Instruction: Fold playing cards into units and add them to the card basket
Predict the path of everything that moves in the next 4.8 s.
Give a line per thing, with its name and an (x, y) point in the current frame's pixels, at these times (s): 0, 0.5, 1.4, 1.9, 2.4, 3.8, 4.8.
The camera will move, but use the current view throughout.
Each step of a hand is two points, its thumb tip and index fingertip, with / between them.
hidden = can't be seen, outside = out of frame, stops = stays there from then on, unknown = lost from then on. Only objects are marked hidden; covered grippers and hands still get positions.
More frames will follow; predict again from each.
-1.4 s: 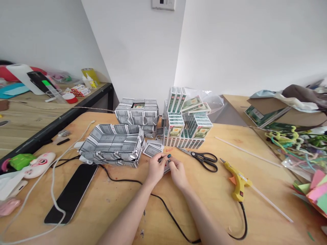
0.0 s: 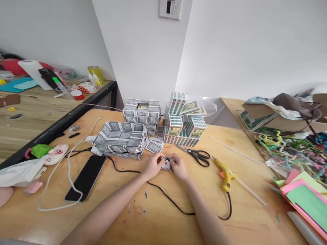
folded playing card unit: (167, 164) (166, 164) (166, 159) (167, 159) (166, 159) (165, 157) (163, 157)
left hand: (165, 159)/(165, 159) (164, 159)/(166, 160) (164, 159)/(166, 156) (165, 159)/(166, 159) (165, 158)/(163, 159) (160, 159)/(165, 154) (160, 157)/(164, 148)

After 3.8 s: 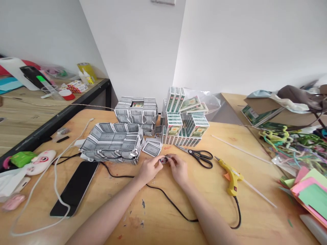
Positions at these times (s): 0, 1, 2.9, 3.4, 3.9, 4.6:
folded playing card unit: (164, 160) (162, 160) (171, 159) (167, 161) stops
left hand: (159, 162)/(164, 156) (158, 159)/(162, 149) (166, 167)/(166, 164) (165, 169)/(167, 156) stops
right hand: (170, 158)/(167, 156) (163, 163)/(163, 162) (174, 156)/(171, 154) (168, 158)/(168, 157) (166, 161)/(167, 156) (167, 162)/(170, 157)

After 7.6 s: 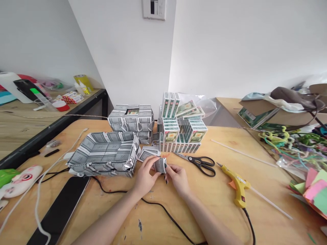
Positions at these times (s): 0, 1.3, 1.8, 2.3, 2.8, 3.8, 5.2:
folded playing card unit: (160, 165) (161, 166) (162, 169) (162, 167) (160, 167) (161, 173) (123, 151)
left hand: (157, 172)/(160, 159) (156, 172)/(162, 159) (158, 174)/(163, 160) (158, 174)/(162, 159) (159, 175)/(162, 161) (157, 167)/(155, 177) (119, 146)/(120, 147)

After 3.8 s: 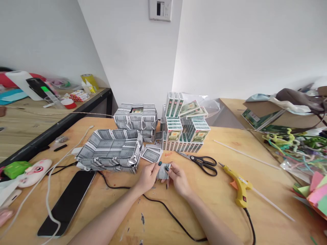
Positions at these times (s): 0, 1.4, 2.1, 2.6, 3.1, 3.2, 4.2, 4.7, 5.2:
folded playing card unit: (163, 171) (127, 148) stops
six of hearts playing card: (151, 154) (151, 154) (151, 154) (151, 154) (152, 152) (153, 153) (170, 165) (170, 159) (169, 160)
left hand: (160, 164)/(157, 174) (125, 143)/(125, 144) (129, 146)/(129, 150) (160, 171)/(163, 157) (156, 163)/(158, 153) (154, 164)/(160, 154) (160, 165)/(161, 151) (159, 163)/(160, 155) (155, 164)/(162, 155)
right hand: (165, 168)/(166, 172) (166, 166)/(163, 173) (165, 167)/(163, 174) (171, 163)/(168, 168) (170, 163)/(166, 170) (170, 164)/(167, 169) (176, 162)/(173, 157) (174, 164)/(174, 154) (174, 161)/(174, 170)

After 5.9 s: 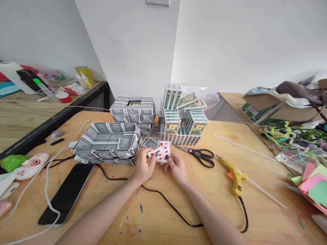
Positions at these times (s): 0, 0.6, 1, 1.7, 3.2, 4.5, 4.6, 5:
red-suited playing card: (155, 152) (154, 150) (158, 149) (171, 159) stops
left hand: (154, 156)/(153, 152) (157, 154)/(154, 149) (158, 155)/(159, 151) (159, 157)/(160, 153) (157, 154)/(154, 159) (160, 158)/(162, 156) (161, 158)/(162, 156) (160, 156)/(159, 160)
right hand: (167, 156)/(165, 156) (166, 157)/(164, 164) (168, 155)/(169, 160) (168, 156)/(167, 157) stops

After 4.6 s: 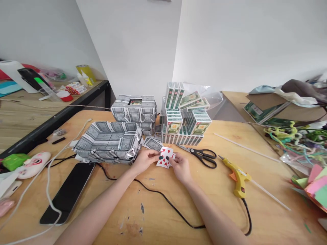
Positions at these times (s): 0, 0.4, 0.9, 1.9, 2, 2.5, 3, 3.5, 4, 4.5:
left hand: (162, 158)/(163, 156) (162, 156)/(161, 160) (161, 155)/(159, 159) (158, 152)/(155, 160) (158, 152)/(154, 160) (160, 151)/(154, 160) (161, 155)/(155, 162) (161, 156)/(157, 162) (160, 155)/(157, 159) (159, 155)/(156, 159)

